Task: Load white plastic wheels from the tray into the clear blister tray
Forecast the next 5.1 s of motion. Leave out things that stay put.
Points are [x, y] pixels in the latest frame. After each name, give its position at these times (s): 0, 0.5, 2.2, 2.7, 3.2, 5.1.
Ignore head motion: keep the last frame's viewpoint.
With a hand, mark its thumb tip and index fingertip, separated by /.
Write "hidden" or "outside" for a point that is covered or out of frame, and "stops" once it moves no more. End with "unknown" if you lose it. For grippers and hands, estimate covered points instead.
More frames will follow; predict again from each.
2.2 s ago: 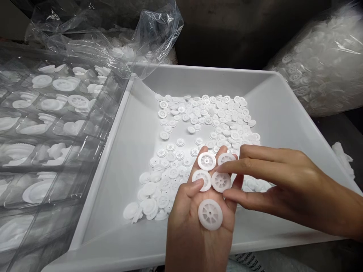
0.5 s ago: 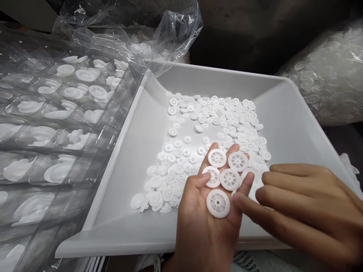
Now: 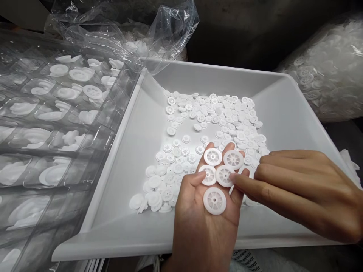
handful of white plastic wheels: [218, 176] [224, 179] [228, 182] [227, 178] [231, 183] [223, 187]
left hand: [206, 166]/[209, 147] [211, 169]/[214, 149] [220, 169]/[222, 143] [219, 168]/[222, 145] [226, 170]/[220, 147] [206, 172]/[214, 150]
right hand: [259, 187]/[254, 201] [249, 222]/[240, 225] unknown

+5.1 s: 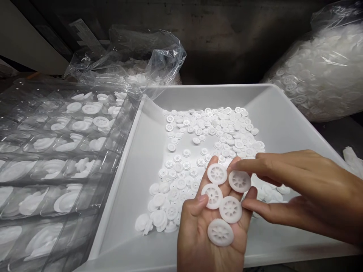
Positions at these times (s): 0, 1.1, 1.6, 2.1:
handful of white plastic wheels: [224, 199] hidden [219, 196] [255, 212]

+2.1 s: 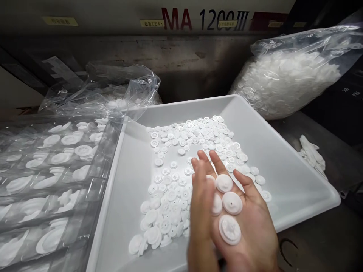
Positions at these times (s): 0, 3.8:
left hand: [238, 214]/[220, 170] outside

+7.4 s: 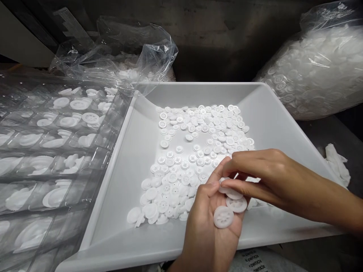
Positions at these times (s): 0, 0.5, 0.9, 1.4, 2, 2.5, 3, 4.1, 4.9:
handful of white plastic wheels: [229, 203] [230, 202] [234, 198] [223, 193] [223, 190] [225, 191] [225, 191] [213, 187] [211, 187]
left hand: [217, 172]/[228, 155] [219, 173]/[230, 159] [216, 167]/[230, 153] [203, 167]/[213, 153] [203, 164]/[214, 151] [201, 172]/[212, 157] [203, 172]/[216, 153] [199, 174]/[209, 153] [197, 172]/[196, 153]
right hand: [222, 189]/[218, 187] [230, 208]/[224, 192] [225, 173]/[233, 183] [229, 195]/[235, 189] [231, 189]/[229, 173] [244, 192]/[232, 170] unknown

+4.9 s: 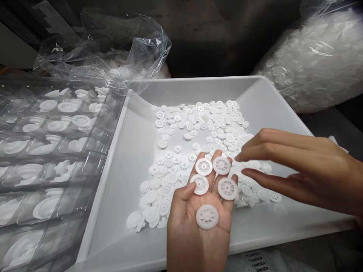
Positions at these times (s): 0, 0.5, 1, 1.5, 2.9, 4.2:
handful of white plastic wheels: [212, 187] [213, 187] [212, 187] [216, 186] [221, 189] [218, 188]
left hand: [197, 173]/[196, 152] [197, 176]/[198, 154] [197, 174]/[199, 152] [199, 171]/[216, 152] [196, 178]/[212, 157] [197, 173]/[214, 155]
right hand: [246, 175]/[239, 168] [247, 197]/[243, 183] [248, 198]/[253, 194] [244, 231]/[240, 247] [240, 238]/[224, 237] [233, 230]/[227, 236]

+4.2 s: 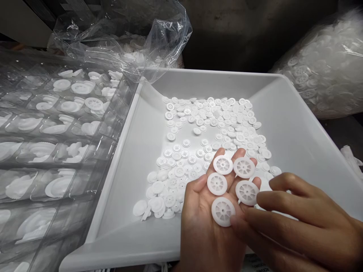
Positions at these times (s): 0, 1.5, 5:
handful of white plastic wheels: [231, 185] [283, 203] hidden
right hand: [249, 228]/[241, 233] [315, 180]/[271, 137] [217, 228]/[203, 213]

